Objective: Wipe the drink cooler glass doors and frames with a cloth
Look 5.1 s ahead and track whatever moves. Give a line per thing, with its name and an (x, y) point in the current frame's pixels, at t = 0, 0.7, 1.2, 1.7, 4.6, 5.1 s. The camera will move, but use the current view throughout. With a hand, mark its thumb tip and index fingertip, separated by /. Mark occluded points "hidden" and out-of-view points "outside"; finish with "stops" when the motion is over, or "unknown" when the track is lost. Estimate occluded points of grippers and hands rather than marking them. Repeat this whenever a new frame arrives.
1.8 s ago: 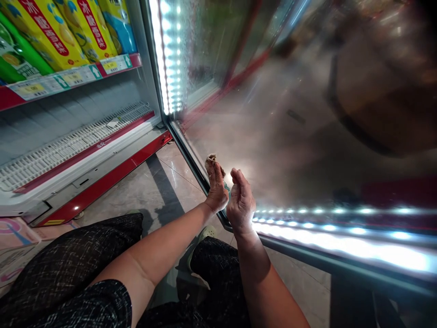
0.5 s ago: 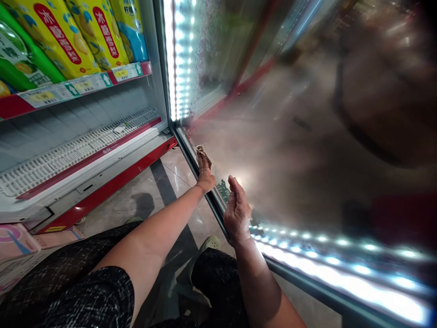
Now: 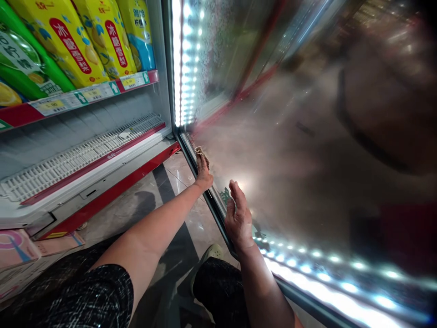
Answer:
crumpled brown cloth: (201, 157) (195, 145) (192, 141) (195, 145) (186, 103) (186, 101)
left hand: (212, 175)/(203, 152) (206, 152)/(197, 143) (204, 147)/(195, 140) (206, 148)/(198, 140) (190, 108)/(187, 99) unknown
right hand: (230, 201)/(234, 184) (225, 206)/(233, 188) (230, 211)/(235, 192) (228, 211)/(234, 192) (207, 156)/(208, 136) (205, 156)/(205, 138)

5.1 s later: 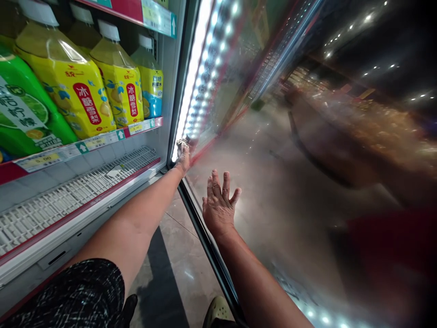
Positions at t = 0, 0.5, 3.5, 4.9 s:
crumpled brown cloth: (186, 140) (188, 139) (206, 185) hidden
right hand: (212, 198)/(210, 178) (207, 198)/(207, 179) (231, 238)/(225, 210) (234, 253)/(231, 224)

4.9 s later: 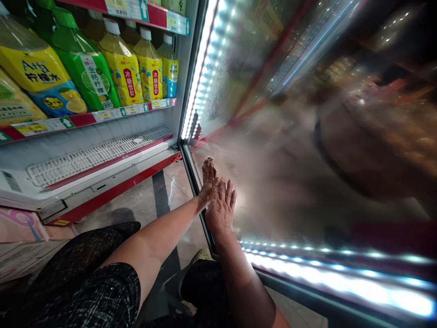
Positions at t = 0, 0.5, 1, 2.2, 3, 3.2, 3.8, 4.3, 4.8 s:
crumpled brown cloth: hidden hidden (212, 178) (224, 197) (225, 201) (229, 204) (235, 202) (239, 204) (239, 223)
right hand: (215, 199)/(216, 182) (210, 197)/(217, 183) (223, 211)/(223, 190) (244, 236)/(241, 209) (266, 266)/(243, 236) (266, 262)/(246, 237) (272, 252)/(264, 240) stops

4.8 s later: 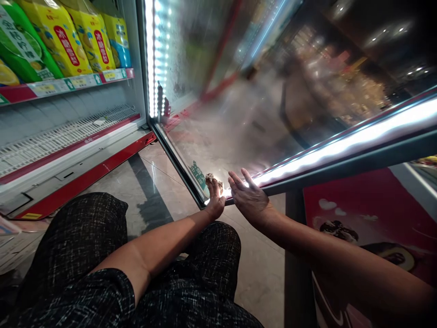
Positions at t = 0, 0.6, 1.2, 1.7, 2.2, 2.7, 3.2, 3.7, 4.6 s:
crumpled brown cloth: (214, 183) (215, 187) (221, 182) (217, 174) (223, 173) (220, 165) (213, 158) (203, 145) (195, 133)
left hand: (226, 191)/(214, 177) (217, 195)/(219, 189) (225, 189)/(225, 183) (223, 180)/(224, 175) (226, 177)/(226, 173) (225, 182)/(225, 166) (224, 177)/(220, 157) (217, 161)/(209, 144) (207, 144)/(196, 129)
right hand: (234, 191)/(229, 185) (232, 193)/(229, 188) (232, 193)/(226, 186) (235, 192)/(225, 183) (235, 192)/(226, 185) (228, 188)/(226, 175) (227, 177)/(224, 163) (224, 164)/(223, 150) (222, 165)/(219, 150)

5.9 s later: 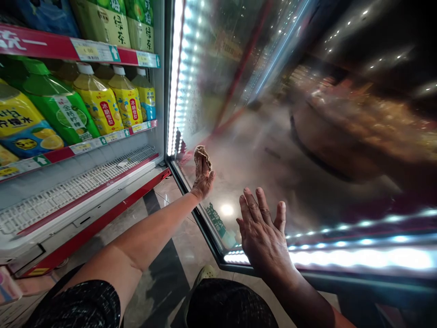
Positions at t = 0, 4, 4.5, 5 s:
crumpled brown cloth: (202, 158) hidden (180, 119) (182, 124)
right hand: (241, 218)/(239, 195) (195, 174)/(198, 157) stops

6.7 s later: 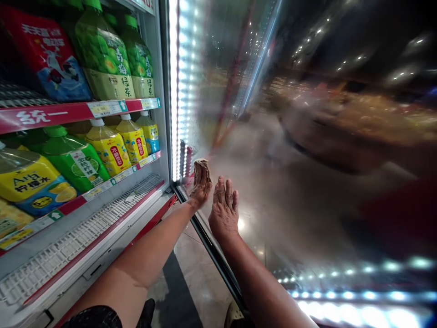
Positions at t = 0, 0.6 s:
crumpled brown cloth: (201, 171) (209, 181)
left hand: (212, 183)/(205, 165) (221, 192)/(214, 173)
right hand: (219, 206)/(216, 183) (224, 215)/(218, 190)

